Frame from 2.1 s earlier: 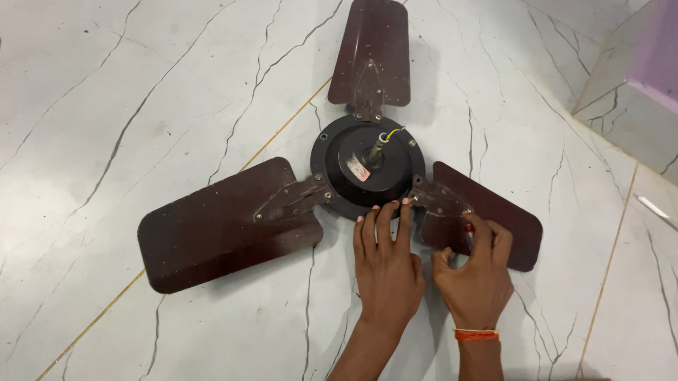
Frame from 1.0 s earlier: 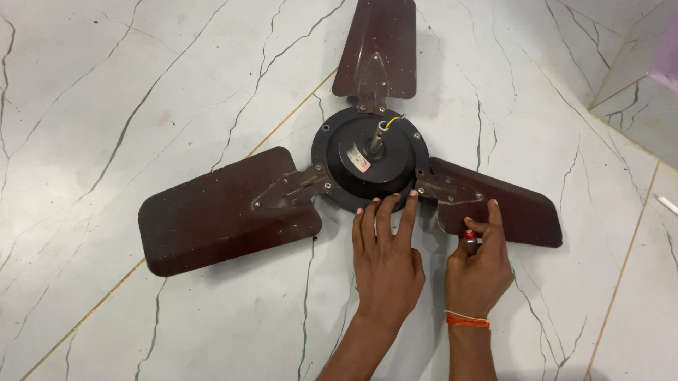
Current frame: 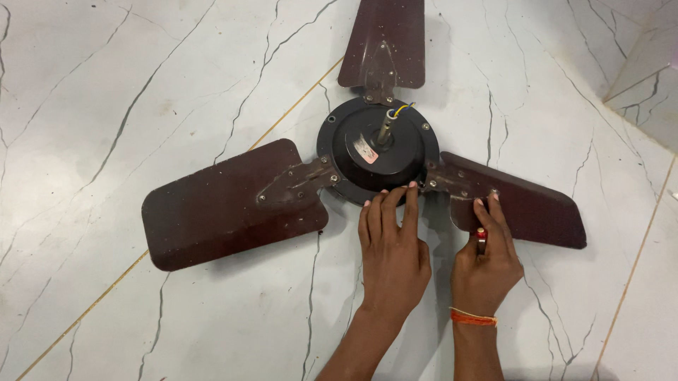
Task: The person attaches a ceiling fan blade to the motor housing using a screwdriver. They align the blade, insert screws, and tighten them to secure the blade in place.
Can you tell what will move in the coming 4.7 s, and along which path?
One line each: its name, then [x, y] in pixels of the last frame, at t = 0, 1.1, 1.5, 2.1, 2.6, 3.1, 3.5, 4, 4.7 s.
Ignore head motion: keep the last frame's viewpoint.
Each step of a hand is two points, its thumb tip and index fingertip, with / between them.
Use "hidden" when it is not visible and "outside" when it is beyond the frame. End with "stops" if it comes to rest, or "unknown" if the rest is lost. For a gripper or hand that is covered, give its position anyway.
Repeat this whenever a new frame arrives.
dark brown fan blade: [516, 202] [509, 202] [507, 200] [508, 199] [517, 198] [513, 199] [530, 195] [536, 195] [528, 199]
clear screwdriver with red cap: [481, 242] [472, 237] [470, 237] [468, 236] [472, 237] [471, 238] [476, 243] [479, 246] [476, 240]

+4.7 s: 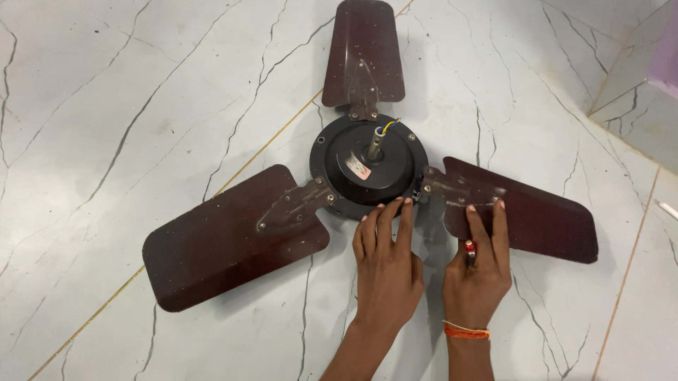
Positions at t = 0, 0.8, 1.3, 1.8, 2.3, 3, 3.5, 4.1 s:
dark brown fan blade: [519, 212] [518, 210] [513, 212] [511, 212] [513, 212] [506, 212] [497, 213] [496, 213]
right hand: [470, 242]/[471, 206] [465, 247]/[465, 209] [465, 245]/[463, 206] [464, 246]/[463, 208] [466, 249]/[463, 209] [462, 245]/[460, 208] [458, 245]/[458, 211] [461, 247]/[459, 214]

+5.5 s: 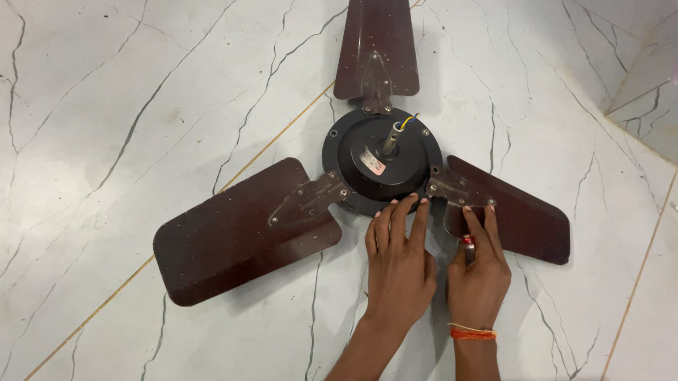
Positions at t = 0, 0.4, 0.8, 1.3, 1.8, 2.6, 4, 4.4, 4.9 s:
dark brown fan blade: [509, 212] [507, 211] [506, 212] [504, 211] [504, 210] [503, 210] [477, 214] stops
clear screwdriver with red cap: [469, 249] [466, 248] [461, 247] [455, 252] [456, 252] [458, 251] [496, 189] [478, 191] [483, 195]
right hand: [467, 250]/[469, 213] [466, 252]/[468, 212] [462, 254]/[466, 211] [458, 259]/[464, 216] [453, 255]/[462, 219] [447, 241]/[459, 219] [512, 186]/[535, 183] [481, 186]/[502, 182] [490, 189]/[513, 188]

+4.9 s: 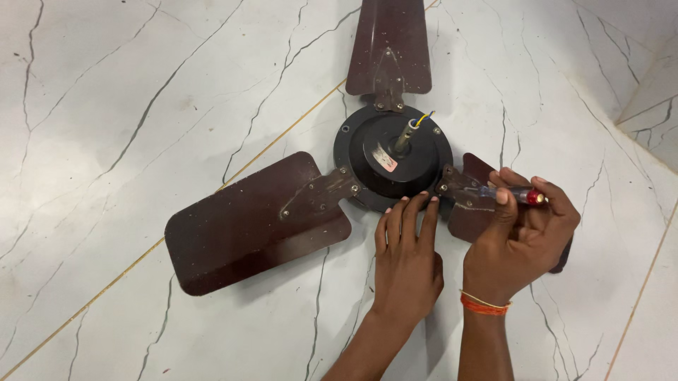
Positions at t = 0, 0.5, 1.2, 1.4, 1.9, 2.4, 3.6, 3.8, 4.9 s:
clear screwdriver with red cap: [500, 194] [504, 192] [505, 195] [504, 194] [504, 191] [505, 191] [489, 187] stops
right hand: [508, 187]/[532, 187] [514, 188]/[540, 189] [517, 187]/[544, 187] [516, 187]/[540, 188] [517, 187]/[540, 184] [517, 184]/[540, 180] [487, 180]/[524, 163] [508, 190]/[516, 163] [499, 184]/[517, 170]

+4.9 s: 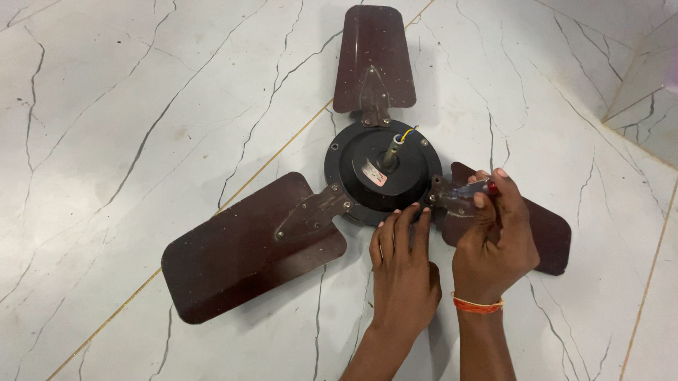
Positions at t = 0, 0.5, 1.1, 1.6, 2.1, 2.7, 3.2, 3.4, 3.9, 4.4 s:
clear screwdriver with red cap: [468, 192] [468, 194] [468, 194] [469, 198] [471, 192] [468, 193] [467, 191] [466, 194] [466, 191] [453, 195]
right hand: [483, 189]/[497, 174] [475, 188]/[499, 179] [474, 189]/[496, 184] [470, 190]/[501, 191] [477, 190]/[502, 181] [473, 190]/[499, 173] [492, 191]/[503, 176] [481, 189]/[503, 182] [486, 187]/[498, 180] [462, 189]/[481, 187]

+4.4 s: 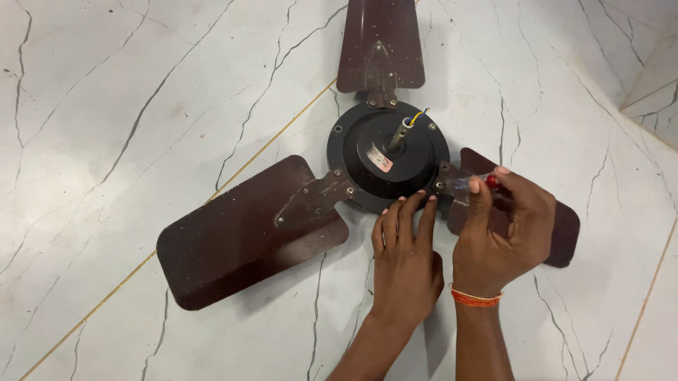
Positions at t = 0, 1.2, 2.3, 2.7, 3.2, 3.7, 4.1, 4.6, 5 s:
clear screwdriver with red cap: [469, 184] [487, 180] [492, 185] [495, 186] [495, 188] [488, 181] [496, 178] [491, 178] [490, 183]
right hand: [479, 178]/[500, 177] [511, 185]/[522, 170] [510, 180]/[530, 180] [525, 184]/[542, 171] [514, 179]/[544, 180] [509, 180]/[532, 173] [523, 184]/[539, 178] [512, 178]/[526, 152] [498, 178]/[532, 163]

